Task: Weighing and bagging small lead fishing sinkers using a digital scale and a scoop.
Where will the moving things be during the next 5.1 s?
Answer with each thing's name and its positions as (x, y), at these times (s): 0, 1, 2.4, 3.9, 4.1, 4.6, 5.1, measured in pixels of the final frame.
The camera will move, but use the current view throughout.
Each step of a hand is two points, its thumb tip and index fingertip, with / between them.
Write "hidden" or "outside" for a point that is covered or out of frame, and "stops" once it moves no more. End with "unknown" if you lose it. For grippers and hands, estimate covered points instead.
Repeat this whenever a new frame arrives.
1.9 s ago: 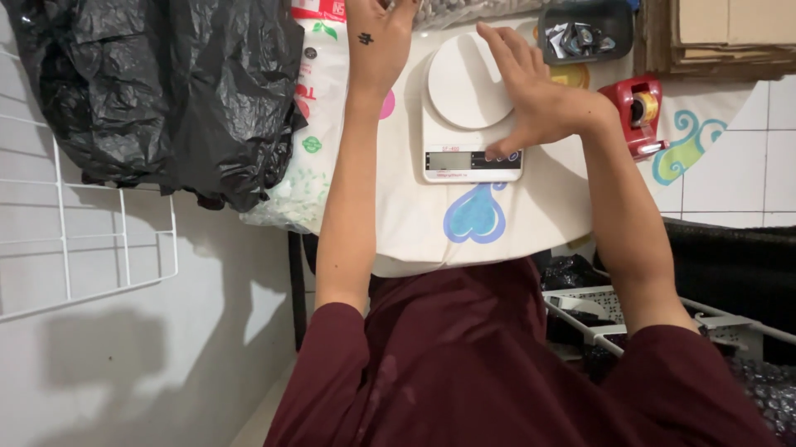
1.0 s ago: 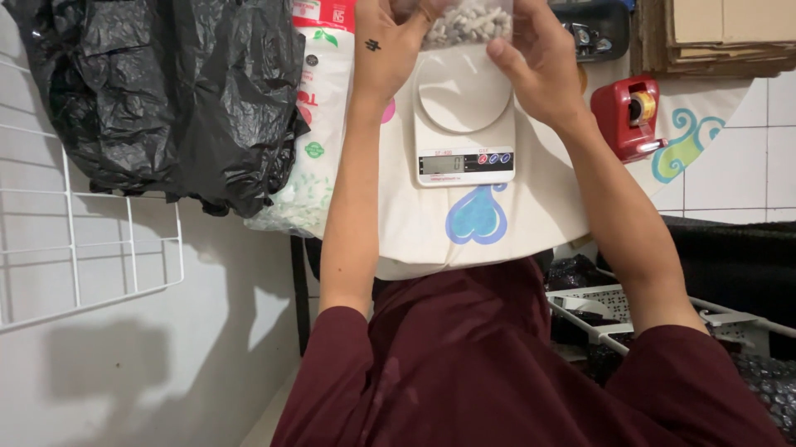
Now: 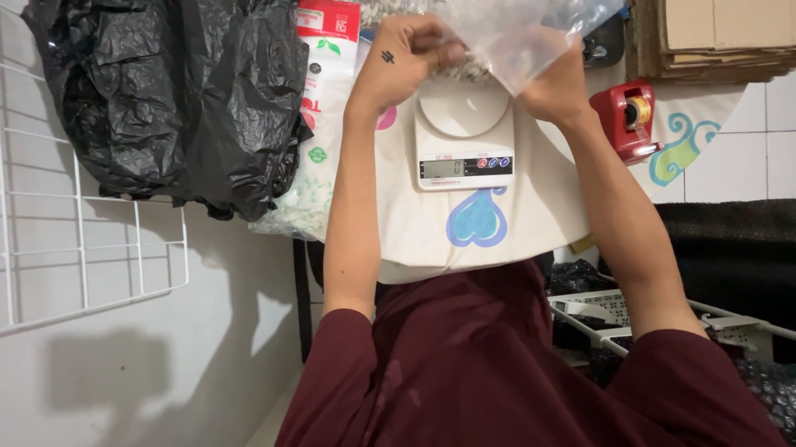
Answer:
small clear plastic bag of sinkers: (507, 43) (494, 81) (492, 84) (469, 15) (460, 8) outside outside
left hand: (469, 51)/(461, 55) (469, 94)/(467, 15) (437, 93)/(481, 36) (435, 9)/(476, 36) (421, 7)/(458, 16) outside outside
right hand: (492, 61)/(494, 56) (493, 91)/(487, 43) (494, 92)/(484, 54) (535, 28)/outside outside outside outside

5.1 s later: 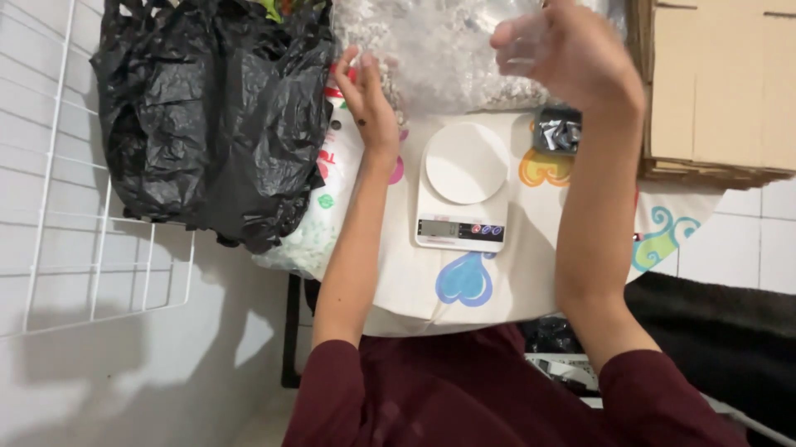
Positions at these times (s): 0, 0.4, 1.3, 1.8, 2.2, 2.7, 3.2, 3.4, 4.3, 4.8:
small clear plastic bag of sinkers: (423, 65) (430, 58) (419, 47) (384, 44) (392, 48) (396, 49) (387, 55) (404, 55) (361, 55) (357, 53)
metal scoop: (498, 27) (498, 27) (498, 27) (497, 10) (508, 4) outside (589, 7) (554, 14) (505, 12) (488, 12)
left hand: (363, 62)/(354, 47) (366, 48)/(379, 54) (347, 53)/(340, 41) (316, 59)/(309, 49) (316, 57)/(314, 46) (317, 57)/(320, 57) (315, 53)/(337, 60) (331, 51)/(352, 62) (297, 53)/(298, 48) (297, 55)/(302, 48)
right hand: outside/(514, 38) (513, 46)/(516, 54) (569, 7)/(577, 6) (526, 32)/(525, 23) (546, 25)/(546, 14) (584, 13)/(596, 15) (656, 7)/(661, 18) (624, 27)/(629, 17) unknown

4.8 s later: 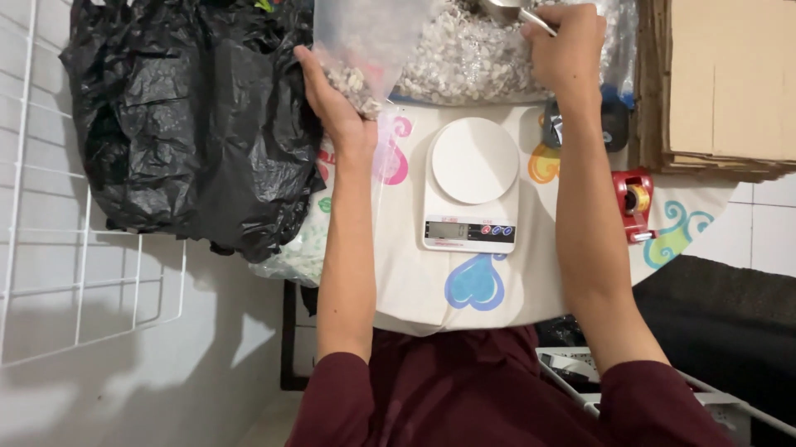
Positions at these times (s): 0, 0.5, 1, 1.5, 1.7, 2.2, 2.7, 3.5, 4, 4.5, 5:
small clear plastic bag of sinkers: (364, 52) (369, 51) (398, 55) (419, 61) (436, 65) (457, 80) (475, 74) (456, 75) (477, 52) (588, 99) (514, 77)
metal scoop: (506, 7) (525, 2) (605, 2) (662, 13) (607, 22) (529, 24) outside (514, 4) stops
left hand: (301, 56)/(303, 47) (306, 57)/(302, 49) (325, 47)/(317, 46) (349, 48)/(346, 35) (368, 48)/(366, 38) (398, 62)/(408, 64) (397, 54)/(413, 57) (396, 48)/(420, 43) (422, 68)/(461, 66) (549, 153)/(536, 113) (524, 173)/(516, 143)
right hand: (530, 25)/(529, 38) (548, 13)/(550, 1) (644, 13)/(668, 14) (724, 19)/outside (673, 32)/outside (599, 33)/(605, 12) (684, 14)/(688, 3) (556, 11)/outside (469, 146)/(488, 94) (579, 143)/(585, 145) (531, 156)/(538, 130)

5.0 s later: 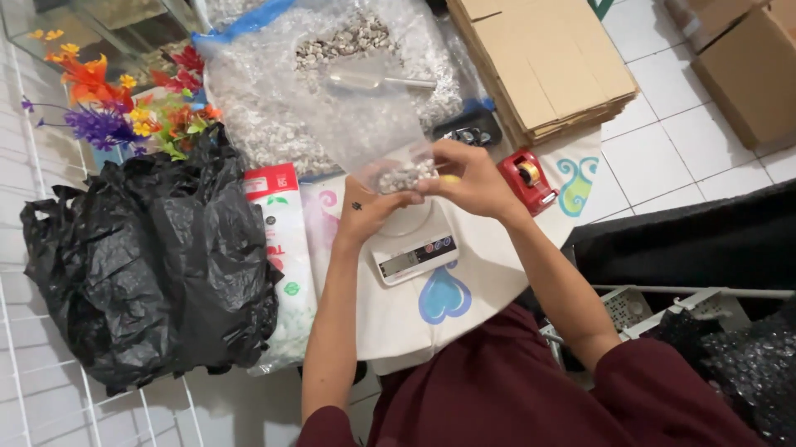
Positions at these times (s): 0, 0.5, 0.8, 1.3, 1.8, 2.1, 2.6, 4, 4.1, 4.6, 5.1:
small clear plastic bag of sinkers: (379, 134) (379, 131) (380, 140) (393, 175) (389, 177) (384, 180) (385, 184) (259, 310) (256, 317) (270, 197) (307, 103)
left hand: (422, 197)/(406, 178) (401, 191)/(386, 161) (390, 191)/(383, 180) (385, 195)/(385, 184) (389, 204)/(380, 171) (342, 196)/(344, 144) (308, 185)/(334, 145) (219, 346)/(213, 330) (217, 349)/(214, 336) (237, 210)/(248, 204) (283, 137)/(278, 122)
right hand: (417, 184)/(413, 163) (404, 173)/(404, 167) (407, 191)/(399, 165) (406, 188)/(408, 178) (408, 191)/(403, 169) (414, 175)/(409, 142) (421, 157)/(420, 140) (267, 297)/(237, 258) (260, 302)/(228, 259) (278, 168)/(262, 142) (323, 72)/(337, 71)

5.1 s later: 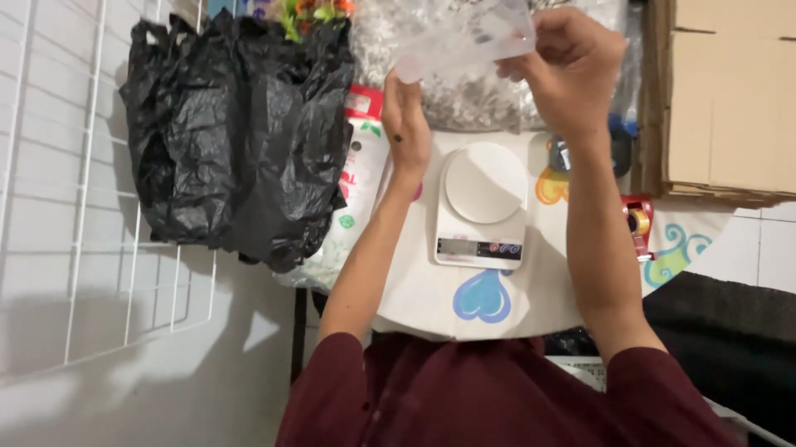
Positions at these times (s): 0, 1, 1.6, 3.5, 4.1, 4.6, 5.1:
small clear plastic bag of sinkers: (458, 56) (444, 67) (439, 72) (442, 72) (451, 83) (448, 87) (438, 83)
metal scoop: (500, 30) (500, 30) (500, 30) hidden (561, 71) (473, 78) (461, 76)
left hand: (413, 79)/(410, 57) (382, 72)/(393, 82) (382, 73)/(391, 78) (363, 70)/(360, 59) (386, 71)/(380, 57) (396, 66)/(415, 60) (397, 64)/(402, 56)
right hand: (502, 37)/(519, 42) (550, 4)/(572, 8) (551, 19)/(578, 30) unknown

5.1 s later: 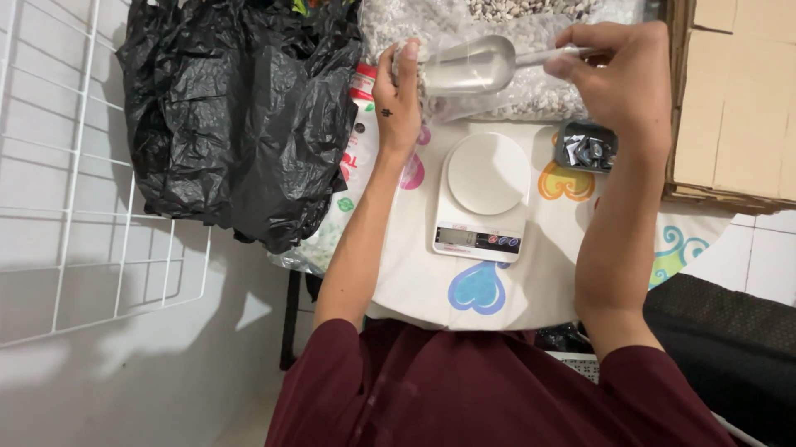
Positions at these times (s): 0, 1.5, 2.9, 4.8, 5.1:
small clear plastic bag of sinkers: (450, 75) (409, 60) (526, 138) (507, 156) (515, 154)
metal scoop: (476, 67) (556, 11) hidden hidden hidden
left hand: (410, 51)/(414, 45) (396, 45)/(450, 61) (497, 187)/(509, 162) (441, 109)/(461, 99) (470, 187)/(483, 152)
right hand: (548, 65)/(555, 51) (601, 9)/outside (559, 161)/(545, 137) (561, 181)/(555, 142) (533, 175)/(544, 169)

